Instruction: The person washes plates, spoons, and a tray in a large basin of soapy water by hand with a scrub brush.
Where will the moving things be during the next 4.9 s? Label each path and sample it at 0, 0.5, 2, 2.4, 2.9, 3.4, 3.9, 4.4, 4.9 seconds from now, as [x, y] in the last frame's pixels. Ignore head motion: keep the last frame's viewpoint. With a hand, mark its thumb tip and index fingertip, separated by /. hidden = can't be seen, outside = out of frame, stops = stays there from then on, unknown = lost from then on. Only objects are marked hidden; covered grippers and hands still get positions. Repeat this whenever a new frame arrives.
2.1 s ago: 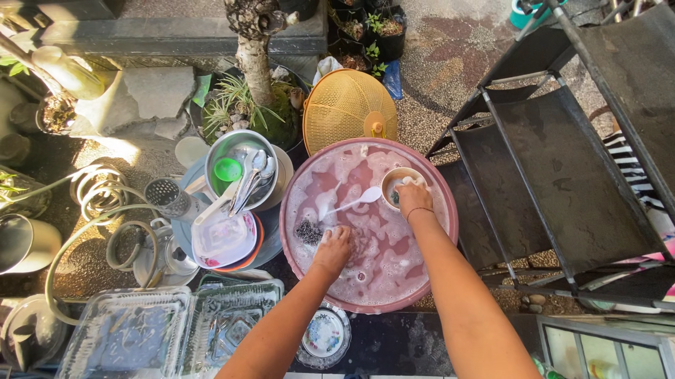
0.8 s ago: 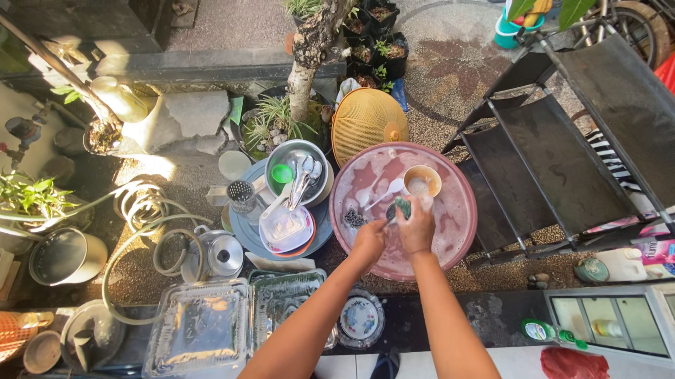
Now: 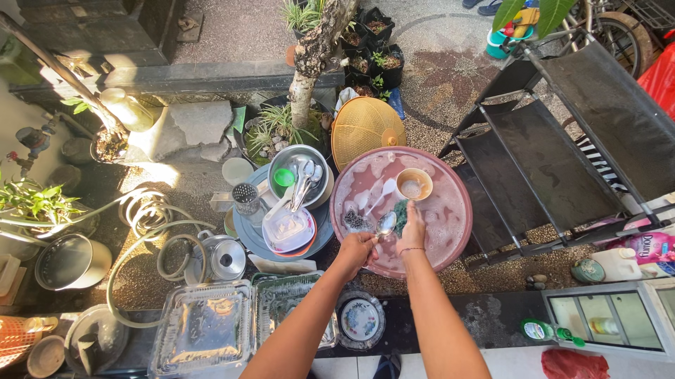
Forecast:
green scrub pad: [401, 216] [390, 241] [343, 217] [306, 233] [271, 239] [321, 234] [335, 205] [415, 213] [430, 218]
metal spoon: [385, 225] [378, 232] [338, 219] [291, 210] [264, 237] [320, 207] hidden hidden hidden
left hand: [376, 240]/[381, 242] [368, 240]/[372, 243] [337, 232]/[340, 234] [288, 228]/[281, 227] [257, 221]/[253, 224] [286, 225]/[279, 215] [306, 243]/[303, 236] [381, 246]/[383, 229] [391, 246]/[394, 238]
right hand: [411, 201]/[403, 202] [381, 214]/[388, 220] [325, 201]/[332, 203] [295, 217]/[296, 220] [266, 250]/[276, 232] [315, 216]/[317, 220] [330, 204]/[341, 205] [411, 217]/[416, 202] [412, 193]/[411, 194]

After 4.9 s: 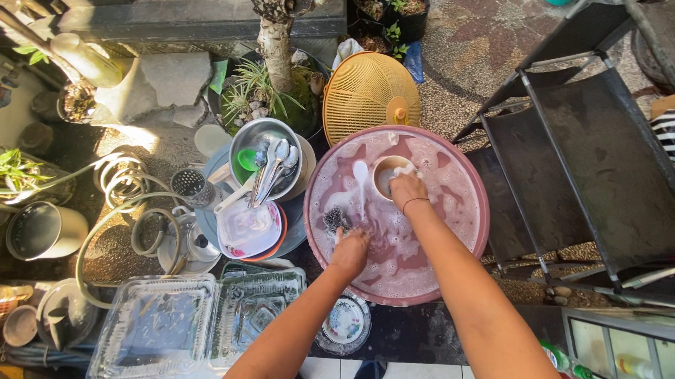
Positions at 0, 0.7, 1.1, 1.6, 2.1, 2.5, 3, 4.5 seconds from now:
green scrub pad: [406, 227] [432, 242] [414, 263] [385, 258] [386, 247] [384, 232] [360, 233] [338, 257]
white plastic spoons: [361, 181] [360, 165] [348, 167] [358, 228] [349, 249] [349, 244] [370, 262] [321, 267]
left hand: [361, 248]/[367, 239] [345, 183]/[345, 184] [354, 177]/[359, 179] [354, 232]/[363, 225] [345, 259]/[349, 263] [337, 248]/[342, 256] [337, 290]/[347, 266] [338, 262]/[343, 259]
right hand: [396, 185]/[395, 186] [433, 253]/[426, 238] [422, 269]/[421, 253] [405, 239]/[404, 235] [358, 236]/[371, 232] [367, 224]/[371, 219] [385, 220]/[384, 215] [338, 260]/[326, 245]

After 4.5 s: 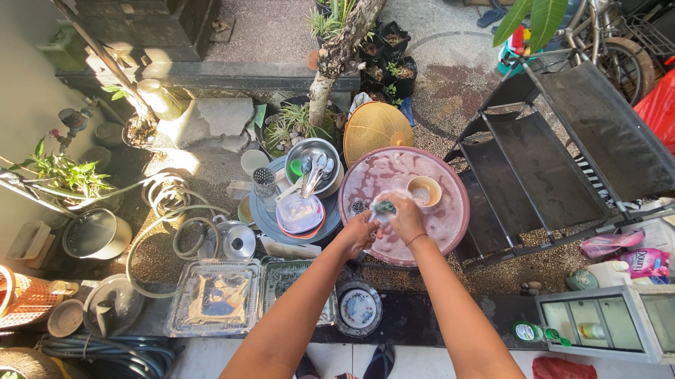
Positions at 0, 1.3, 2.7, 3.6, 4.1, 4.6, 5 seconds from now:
green scrub pad: [385, 208] [370, 209] [388, 206] [392, 226] [413, 195] [385, 211] [390, 212]
right hand: [384, 212]/[378, 200] [378, 211]/[369, 208] [394, 210]/[393, 195] [383, 206]/[385, 209] [402, 193]/[407, 188] [382, 216]/[384, 204] [387, 215]/[391, 205]

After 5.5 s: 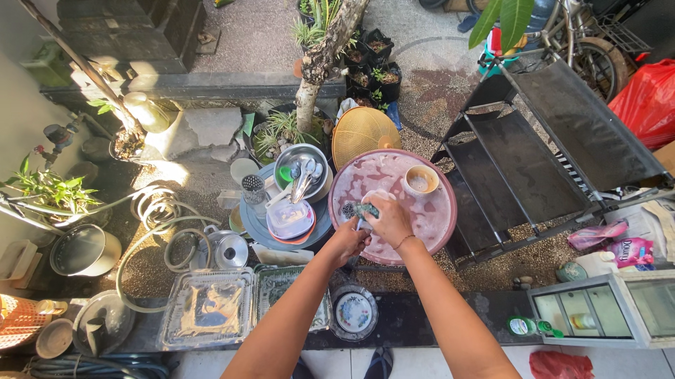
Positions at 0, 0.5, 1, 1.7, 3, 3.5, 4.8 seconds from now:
green scrub pad: [368, 211] [382, 205] [389, 206] [372, 233] [333, 247] [326, 230] [390, 254]
white plastic spoons: [365, 213] [375, 220] [373, 216] [359, 205] [307, 212] [303, 189] [304, 174]
left hand: [368, 233]/[369, 224] [367, 241]/[376, 230] [365, 236]/[371, 233] [359, 229]/[362, 234] [302, 209]/[304, 199] [273, 213]/[268, 207] [372, 245]/[372, 240]
right hand: [365, 214]/[367, 204] [385, 188]/[372, 193] [386, 186]/[385, 188] [370, 213]/[367, 217] [322, 233]/[329, 223] [320, 209]/[326, 218] [391, 248]/[395, 242]

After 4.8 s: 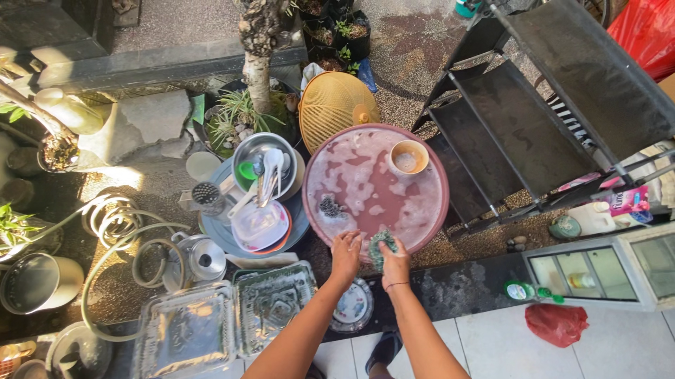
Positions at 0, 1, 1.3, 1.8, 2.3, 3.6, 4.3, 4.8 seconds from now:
green scrub pad: [380, 246] [425, 185] [431, 207] [457, 273] [443, 317] [393, 242] [386, 229] [411, 237]
small tan soap bowl: [408, 158] [413, 160] [417, 178] [448, 237] [435, 292] [417, 306] stops
steel wool scourer: [329, 207] [354, 210] [357, 210] [362, 203] [361, 215] [358, 214] [382, 211] [411, 221]
left hand: [359, 240]/[358, 234] [353, 217]/[354, 204] [355, 214]/[348, 207] [358, 227]/[353, 201] [361, 232]/[351, 221] [347, 249]/[337, 243] [355, 257]/[343, 250] [368, 255]/[352, 263]
right hand: [380, 240]/[384, 232] [426, 168]/[432, 169] [434, 188]/[435, 193] [463, 251]/[462, 254] [444, 295]/[447, 304] [393, 227]/[392, 224] [391, 213]/[386, 199] [420, 227]/[416, 212]

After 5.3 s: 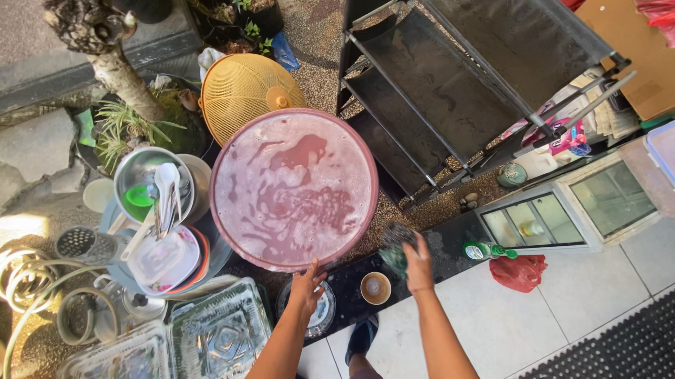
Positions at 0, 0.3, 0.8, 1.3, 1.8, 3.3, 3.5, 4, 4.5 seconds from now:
green scrub pad: [393, 259] [407, 292] [396, 282] [366, 249] [369, 244] [379, 223] stops
steel wool scourer: [398, 237] [415, 275] hidden hidden hidden hidden hidden hidden hidden
left hand: [316, 259]/[303, 266] [313, 265]/[307, 266] [277, 264]/[280, 264] [285, 261]/[277, 258] [289, 261]/[279, 255] [302, 255]/[292, 250] [303, 254]/[295, 251] [302, 251]/[294, 247] [298, 255]/[292, 250]
right hand: [405, 245]/[408, 232] [406, 273]/[413, 263] [396, 259]/[402, 257] [365, 227]/[366, 216] [366, 224]/[368, 210] [373, 204]/[373, 193] [372, 203]/[372, 191] stops

